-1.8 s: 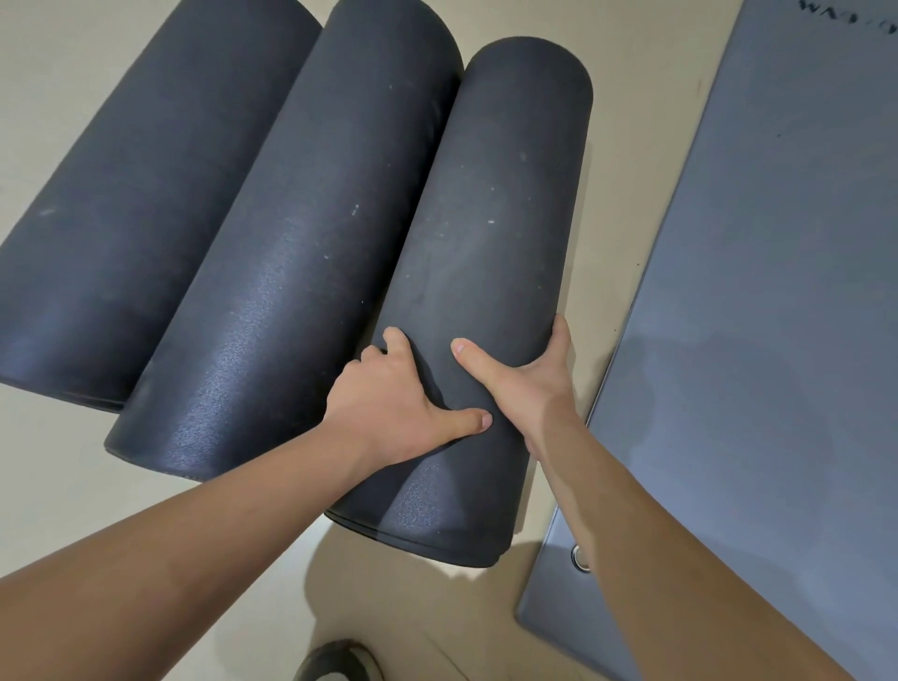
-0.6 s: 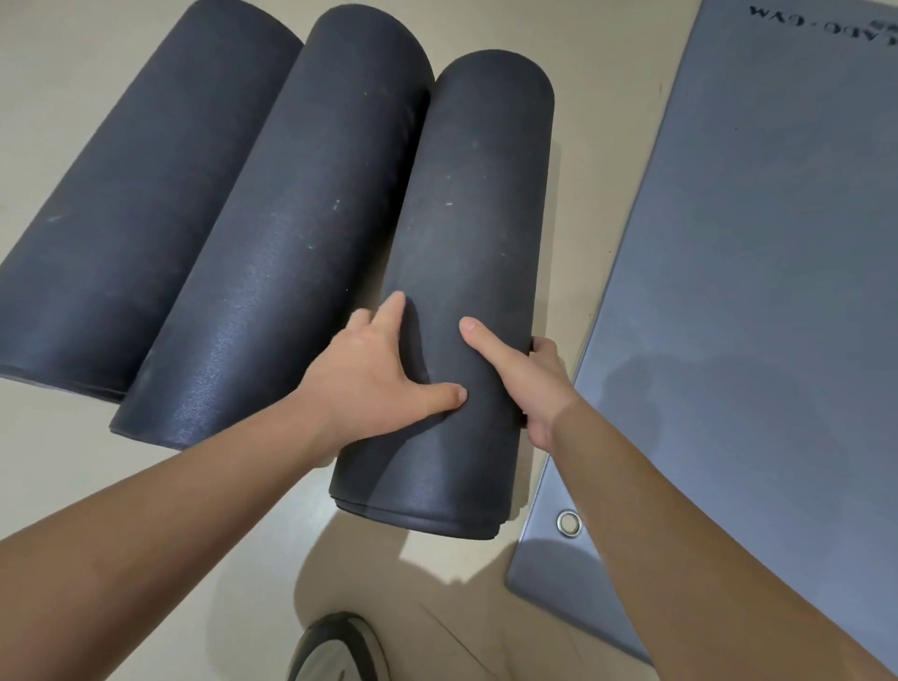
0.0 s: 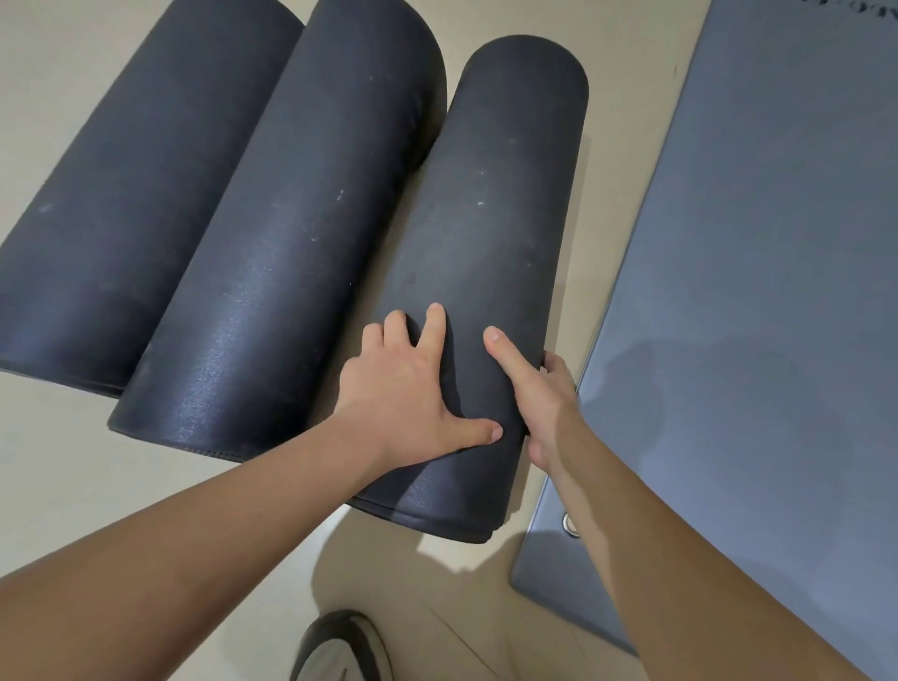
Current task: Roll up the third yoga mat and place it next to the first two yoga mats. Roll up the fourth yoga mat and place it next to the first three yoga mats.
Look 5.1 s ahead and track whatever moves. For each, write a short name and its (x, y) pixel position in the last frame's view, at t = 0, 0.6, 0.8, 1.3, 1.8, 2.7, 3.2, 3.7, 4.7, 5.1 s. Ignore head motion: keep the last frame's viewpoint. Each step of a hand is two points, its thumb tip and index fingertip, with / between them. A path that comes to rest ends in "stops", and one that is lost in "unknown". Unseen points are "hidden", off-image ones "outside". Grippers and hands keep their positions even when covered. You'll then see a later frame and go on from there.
rolled black yoga mat: (474, 274) (457, 264) (453, 261) (440, 254) stops
blue and black yoga mat: (769, 309) (769, 309) (769, 309) (769, 309) (769, 309) (769, 344) (760, 351) (771, 338) (728, 404) (700, 395)
left hand: (503, 423)/(439, 298) (462, 406)/(403, 286) (459, 399)/(408, 292) (453, 365)/(435, 318) (654, 628)/(703, 551) (686, 571)/(683, 584) (736, 510)/(754, 512) (757, 556)/(850, 433) (736, 611)/(829, 565) (768, 489)/(797, 386)
right hand: (480, 330)/(514, 343) (438, 309)/(520, 304) (433, 304)/(513, 282) (472, 294)/(506, 271) (823, 568)/(816, 559) outside/(840, 657) outside outside outside/(887, 592) outside/(893, 434)

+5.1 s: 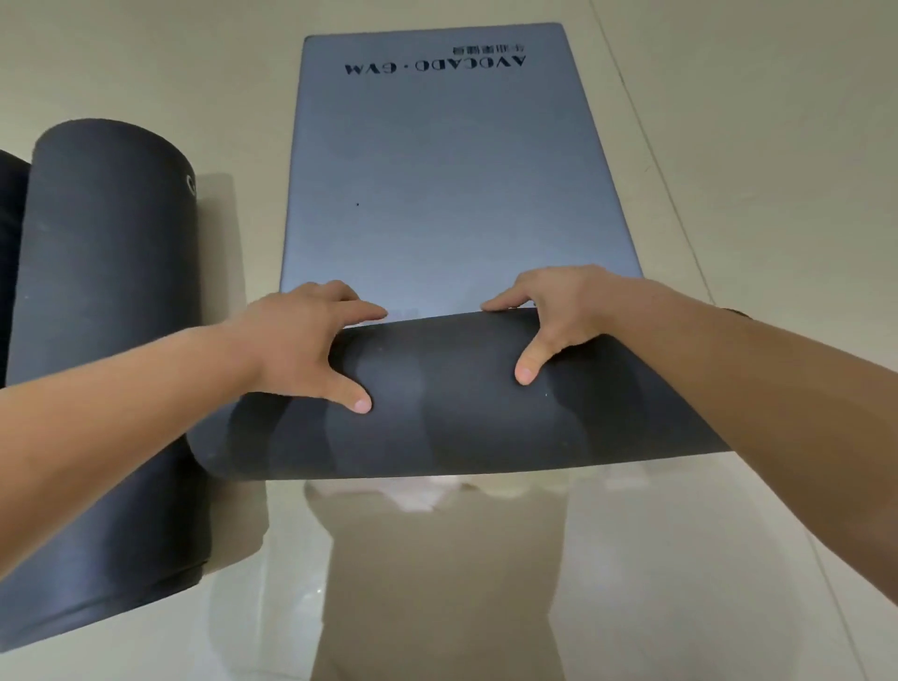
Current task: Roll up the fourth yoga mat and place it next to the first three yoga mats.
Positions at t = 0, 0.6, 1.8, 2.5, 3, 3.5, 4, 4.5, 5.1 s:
blue and black yoga mat: (460, 330) (467, 317) (468, 298) (462, 280) (468, 366) (477, 318) (478, 296) (471, 299) (477, 328)
left hand: (374, 401)/(387, 309) (396, 436)/(393, 294) (380, 344)/(395, 239) (365, 371)/(376, 270) (357, 449)/(405, 368) (351, 393)/(346, 304) (366, 391)/(349, 259) (351, 393)/(351, 303) (349, 437)/(367, 354)
right hand: (511, 376)/(480, 306) (498, 396)/(477, 266) (493, 399)/(470, 250) (480, 366)/(443, 259) (535, 422)/(467, 314) (479, 391)/(428, 244) (475, 392)/(440, 242) (488, 366)/(454, 268) (529, 403)/(490, 308)

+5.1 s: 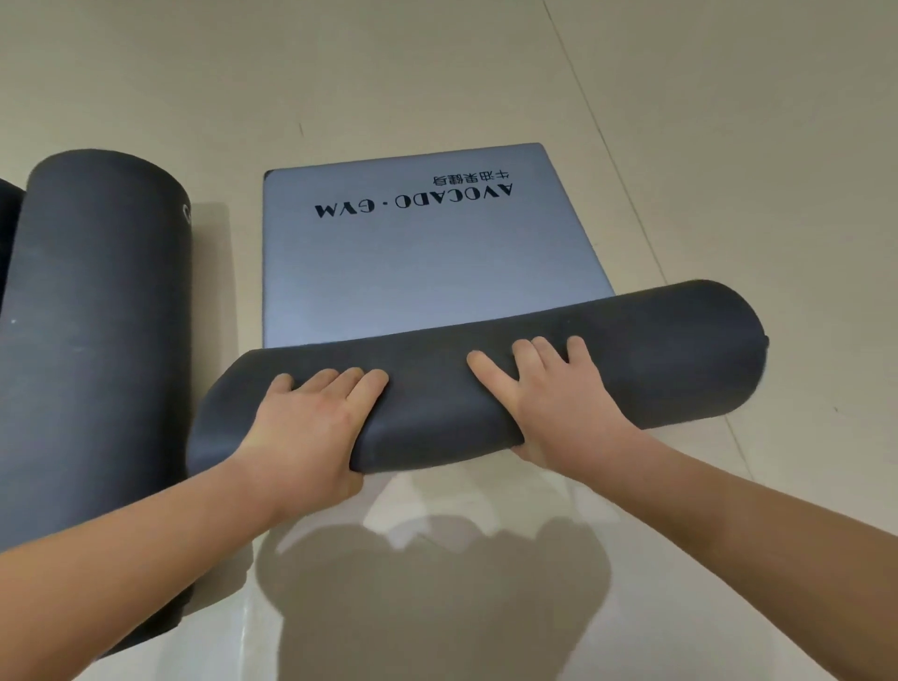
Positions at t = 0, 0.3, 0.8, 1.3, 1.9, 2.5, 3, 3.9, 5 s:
blue and black yoga mat: (470, 368) (473, 427) (476, 381) (472, 362) (476, 432) (484, 358) (474, 341) (460, 414) (429, 368)
left hand: (352, 481)/(371, 396) (351, 521)/(391, 424) (352, 468)/(358, 355) (352, 465)/(356, 344) (353, 496)/(392, 377) (359, 475)/(352, 336) (370, 429)/(380, 300) (360, 441)/(370, 355) (403, 464)/(351, 437)
right hand: (528, 445)/(490, 353) (522, 496)/(474, 360) (507, 462)/(464, 305) (495, 448)/(465, 326) (544, 472)/(471, 365) (487, 448)/(470, 310) (496, 408)/(461, 290) (527, 427)/(576, 365) (460, 432)/(504, 352)

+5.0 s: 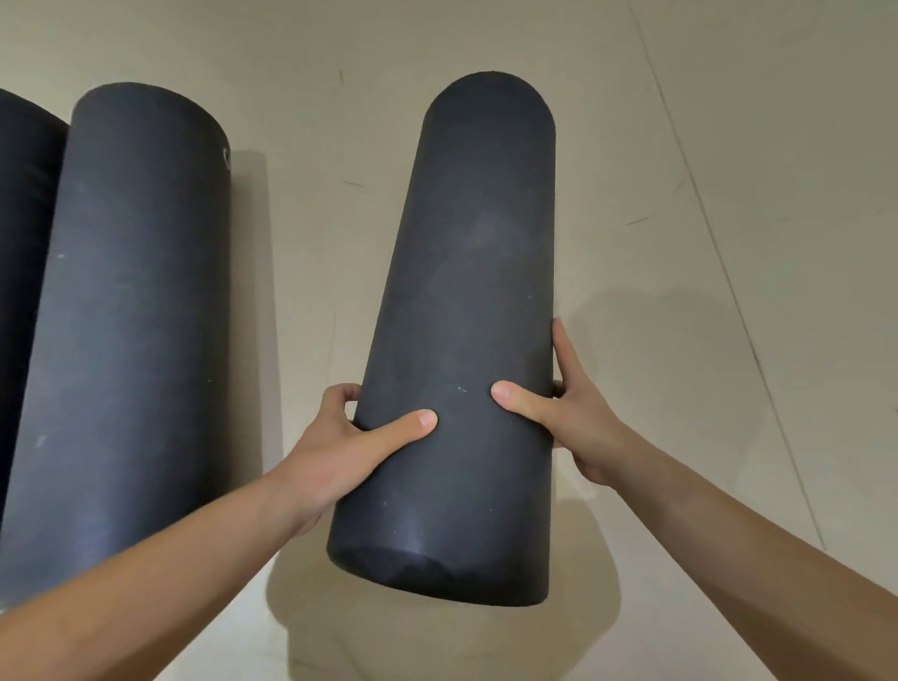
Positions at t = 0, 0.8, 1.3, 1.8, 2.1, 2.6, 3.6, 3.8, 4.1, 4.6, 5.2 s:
blue and black yoga mat: (466, 323) (311, 277) (279, 310) (284, 299) (290, 306) (306, 305) (310, 285) (308, 284) (311, 290) (311, 289) (302, 291)
left hand: (437, 417)/(380, 388) (338, 368)/(266, 352) (310, 404)/(238, 365) (332, 416)/(245, 331) (333, 411)/(253, 320) (348, 416)/(274, 328) (372, 455)/(270, 336) (370, 447)/(269, 329) (347, 426)/(293, 324) (335, 437)/(289, 362) (326, 429)/(274, 381)
right hand: (495, 390)/(545, 312) (320, 325)/(395, 246) (292, 360)/(344, 262) (306, 387)/(346, 284) (327, 376)/(368, 286) (337, 364)/(372, 322) (335, 371)/(410, 309) (345, 364)/(375, 295) (353, 364)/(362, 321) (342, 421)/(346, 348) (307, 408)/(325, 346)

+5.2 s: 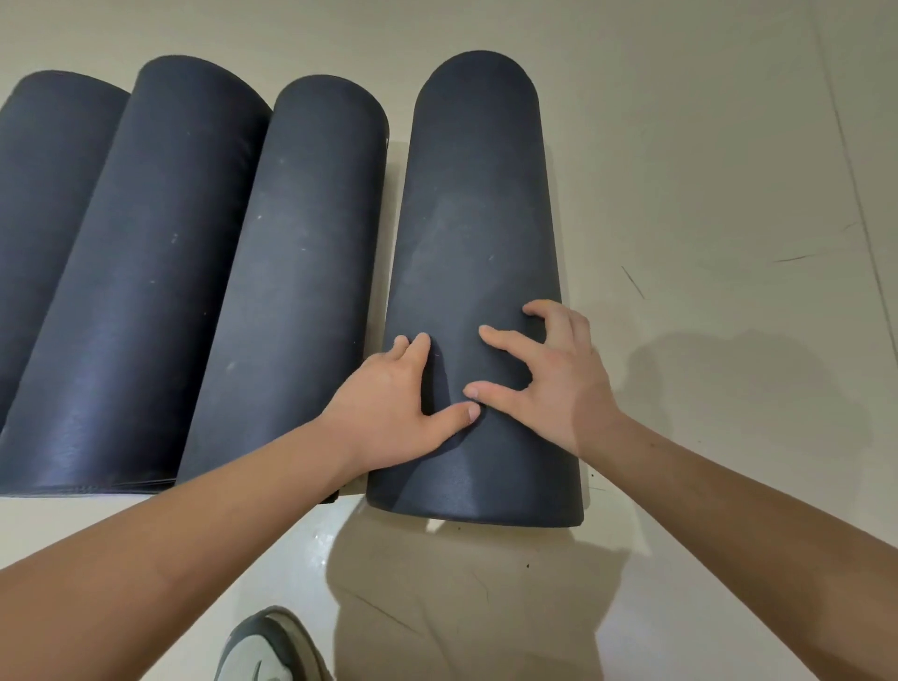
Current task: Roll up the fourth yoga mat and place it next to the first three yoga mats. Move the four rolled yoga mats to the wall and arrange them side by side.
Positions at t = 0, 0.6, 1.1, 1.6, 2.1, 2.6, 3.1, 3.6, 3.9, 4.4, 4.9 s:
blue and black yoga mat: (474, 281) (457, 286) (448, 285) (448, 290) (454, 279) stops
left hand: (480, 411)/(429, 357) (489, 403)/(424, 366) (469, 400)/(413, 357) (456, 402)/(411, 357) (427, 372)/(401, 339) (426, 221)/(406, 187) unknown
right hand: (465, 388)/(480, 335) (490, 349)/(531, 287) (475, 341)/(521, 279) (467, 346)/(515, 281) (485, 333)/(525, 284) (535, 166)/(538, 188) unknown

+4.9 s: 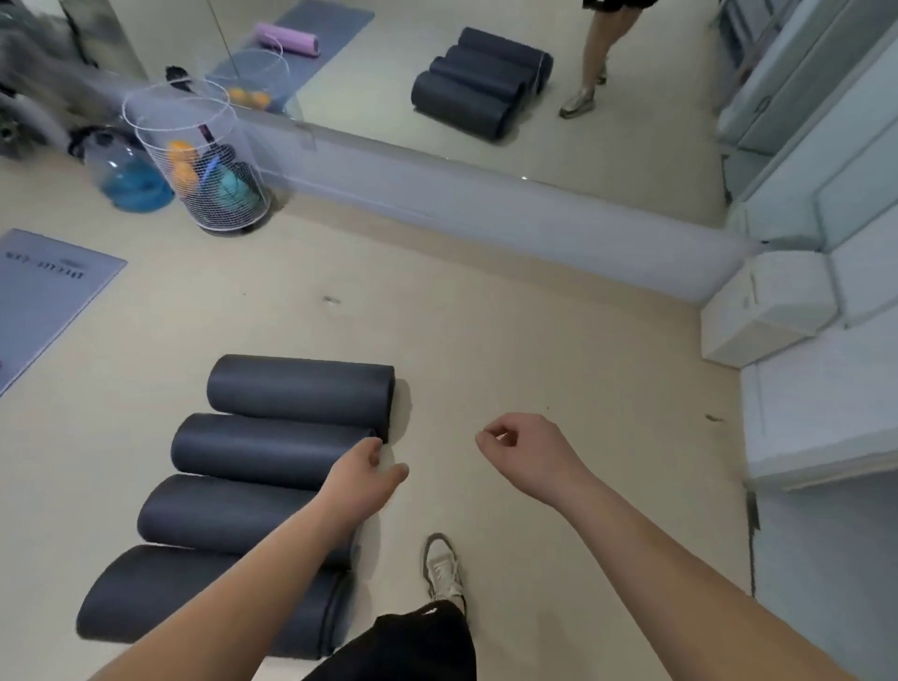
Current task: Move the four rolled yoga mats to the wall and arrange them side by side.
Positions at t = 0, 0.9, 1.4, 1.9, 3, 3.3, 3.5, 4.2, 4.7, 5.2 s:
rolled black yoga mat: (302, 392) (302, 392) (302, 392) (324, 384) (400, 338) (418, 326) (434, 321) (477, 315) (520, 294) (517, 295)
left hand: (404, 466)/(379, 441) (432, 330)/(422, 338) (372, 364)/(365, 388) (366, 376)/(352, 405) (406, 358)/(407, 370) (437, 339)/(410, 351) (455, 342)/(432, 343) (495, 320)/(481, 331) (536, 309)/(535, 307) (520, 305)/(516, 305)
right hand: (480, 435)/(482, 447) (469, 283)/(466, 289) (399, 343)/(395, 335) (381, 373)/(370, 358) (448, 353)/(445, 341) (451, 337)/(448, 316) (453, 339)/(452, 308) (497, 332)/(495, 309) (531, 332)/(540, 294) (536, 325)/(542, 291)

